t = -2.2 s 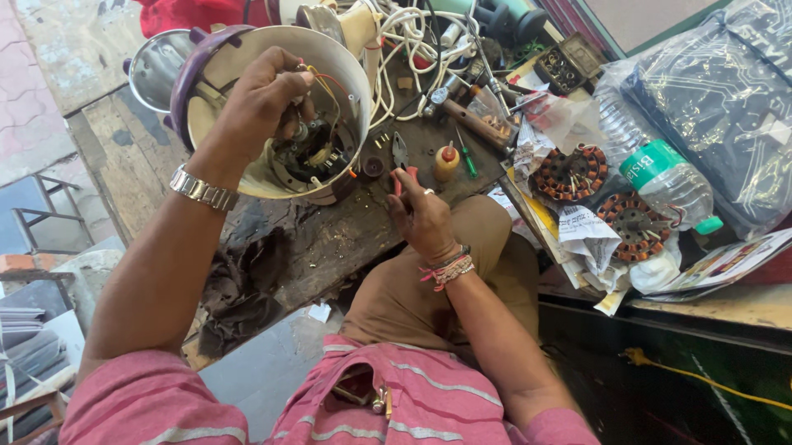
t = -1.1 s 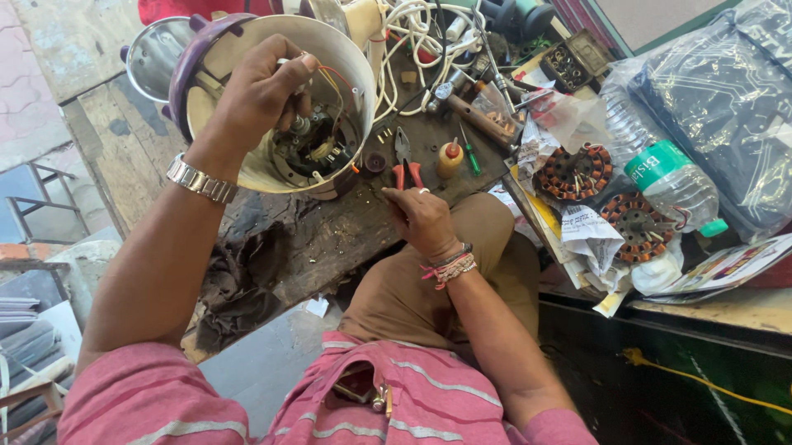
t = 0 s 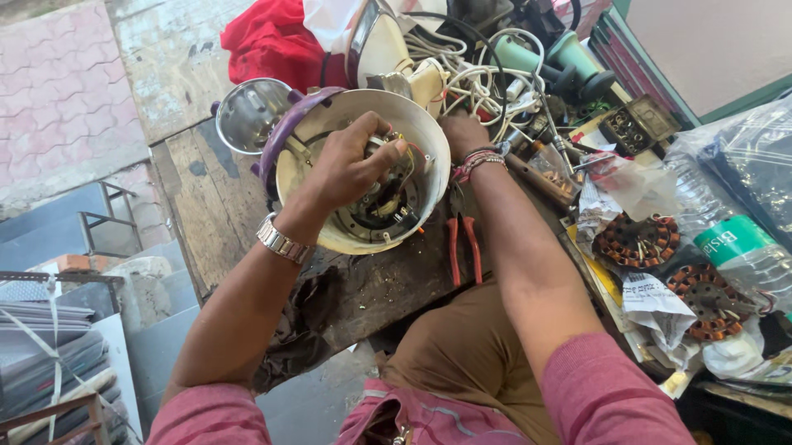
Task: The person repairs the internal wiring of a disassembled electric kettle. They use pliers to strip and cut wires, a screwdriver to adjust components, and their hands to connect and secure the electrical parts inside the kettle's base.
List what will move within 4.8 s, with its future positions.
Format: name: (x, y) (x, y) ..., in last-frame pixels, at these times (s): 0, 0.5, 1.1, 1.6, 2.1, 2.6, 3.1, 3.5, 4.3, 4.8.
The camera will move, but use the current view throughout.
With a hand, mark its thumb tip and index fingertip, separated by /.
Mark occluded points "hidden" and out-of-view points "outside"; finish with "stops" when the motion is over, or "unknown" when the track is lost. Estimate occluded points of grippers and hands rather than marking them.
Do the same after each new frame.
long screwdriver with dark handle: hidden hidden hidden (512, 173) (487, 255) (447, 245) (442, 245) (445, 240) (448, 234) (451, 245)
white rotary switch with coloured wires: (381, 146) (382, 146) (379, 147) (388, 150) (394, 168) (393, 165) (392, 165) (393, 163) (387, 156) (385, 162)
left hand: (402, 145)/(389, 137) (401, 148)/(388, 140) (402, 145)/(387, 141) (406, 166)/(407, 143) (413, 191)/(413, 150) (408, 184)/(408, 140) (408, 182)/(412, 150) (409, 182)/(408, 153) (404, 176)/(408, 144) (411, 190)/(416, 166)
right hand: (439, 136)/(440, 128) (438, 131)/(443, 131) (443, 134)/(450, 131) (548, 194)/(535, 179) (488, 299)/(498, 258) (466, 278)/(461, 252) (469, 267)/(453, 248) (469, 261)/(454, 244) (460, 261)/(459, 233) (460, 278)/(465, 248)

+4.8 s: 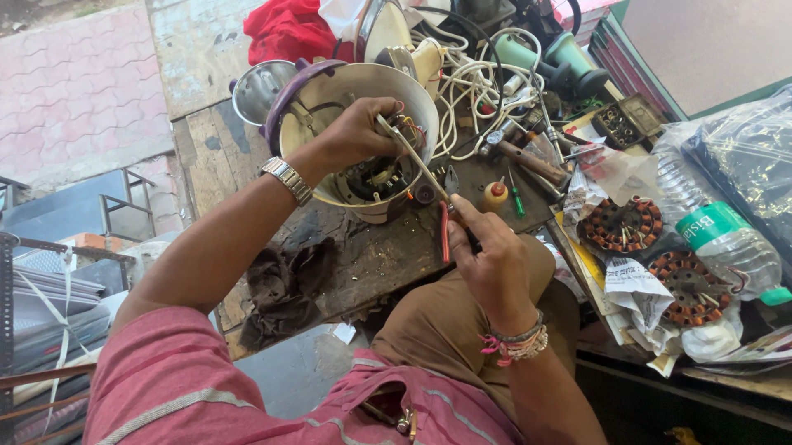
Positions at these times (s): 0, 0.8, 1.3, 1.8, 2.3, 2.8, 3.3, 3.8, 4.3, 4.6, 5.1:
long screwdriver with dark handle: (442, 194) (419, 200) (442, 189) (433, 197) (436, 194) (440, 195) (410, 200) (430, 209) (488, 187) (458, 242) (453, 219)
white rotary switch with coloured wires: (386, 125) (382, 123) (386, 126) (382, 128) (383, 128) (383, 135) (393, 141) (384, 123) (383, 128) (374, 125) (334, 136)
left hand: (409, 152)/(415, 131) (412, 148)/(412, 134) (407, 153)/(414, 135) (408, 151)/(402, 141) (411, 154)/(412, 139) (403, 160)/(406, 142) (418, 163)/(417, 147) (409, 148)/(413, 130) (408, 149)/(409, 124) (401, 142)/(390, 117) (354, 145)/(339, 121)
right hand: (449, 225)/(454, 197) (429, 231)/(426, 207) (451, 223)/(456, 190) (439, 228)/(438, 198) (448, 224)/(448, 192) (447, 225)/(451, 192) (424, 220)/(409, 201) (445, 241)/(435, 217) (480, 221)/(483, 203) (450, 268)/(460, 245) (437, 252)/(443, 227)

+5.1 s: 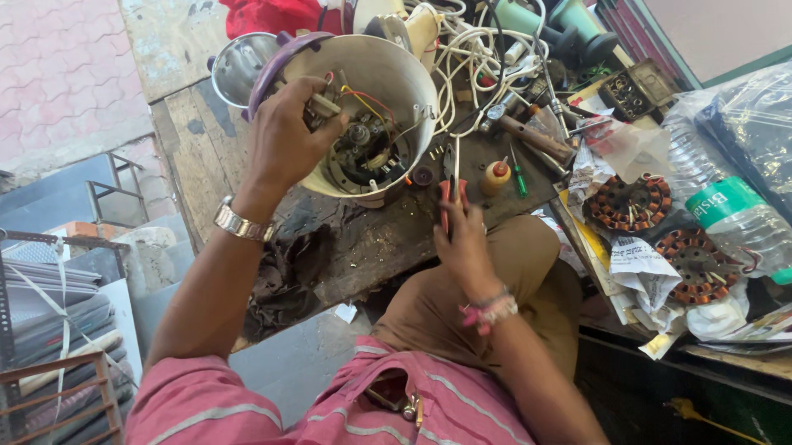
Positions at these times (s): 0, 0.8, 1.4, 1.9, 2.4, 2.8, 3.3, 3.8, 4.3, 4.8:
white rotary switch with coloured wires: (322, 108) (317, 114) (316, 111) (356, 188) (356, 188) (356, 188) hidden hidden hidden hidden
short white wire: (408, 127) (407, 146) (396, 139) (395, 142) (394, 146) (394, 146) (395, 139) stops
left hand: (344, 119)/(326, 92) (330, 121)/(315, 97) (333, 113)/(320, 91) outside outside/(430, 444) outside/(389, 404) (363, 169)/(367, 133) (365, 83)/(357, 87) (386, 112)/(383, 109) (404, 155)/(399, 135)
right hand: (439, 228)/(445, 201) (411, 132)/(409, 120) (402, 145)/(398, 138) (398, 147)/(397, 139) (398, 151)/(397, 143) (399, 153)/(398, 144) (402, 149)/(399, 140) (405, 147)/(402, 142) (407, 148)/(402, 140) (407, 146)/(401, 135)

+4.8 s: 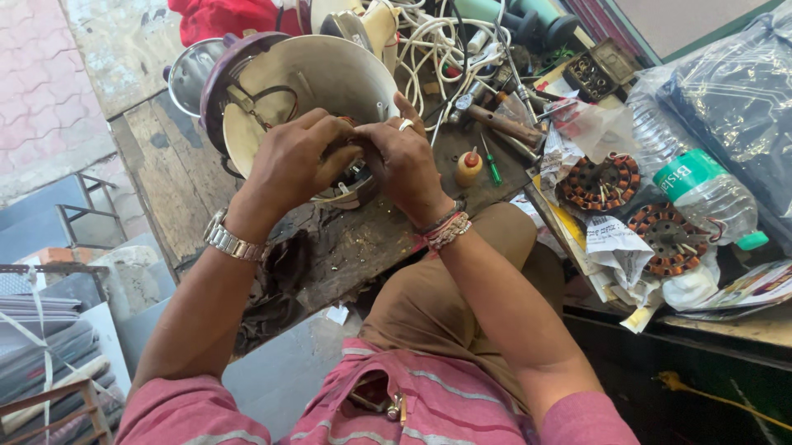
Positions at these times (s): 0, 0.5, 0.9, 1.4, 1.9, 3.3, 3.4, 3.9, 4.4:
red-handled pliers: (404, 211) (404, 211) (404, 211) (420, 185) (417, 195) (437, 239) (437, 236) (393, 248) (383, 241)
short white wire: (354, 131) (346, 137) (356, 130) (353, 130) (362, 136) (390, 139) stops
left hand: (358, 151)/(350, 131) (344, 151)/(337, 150) (338, 123)/(326, 124) (337, 131)/(319, 131) (341, 148)/(343, 136) (372, 144)/(370, 111) (373, 146)/(372, 111) (377, 151)/(381, 108) (375, 148)/(373, 108)
right hand: (362, 142)/(354, 131) (358, 143)/(351, 140) (487, 149)/(490, 137) (405, 237)/(428, 216) (419, 221)/(430, 205) (433, 270)/(432, 271) (454, 263)/(435, 268) (437, 273)/(398, 284) (423, 267)/(379, 275)

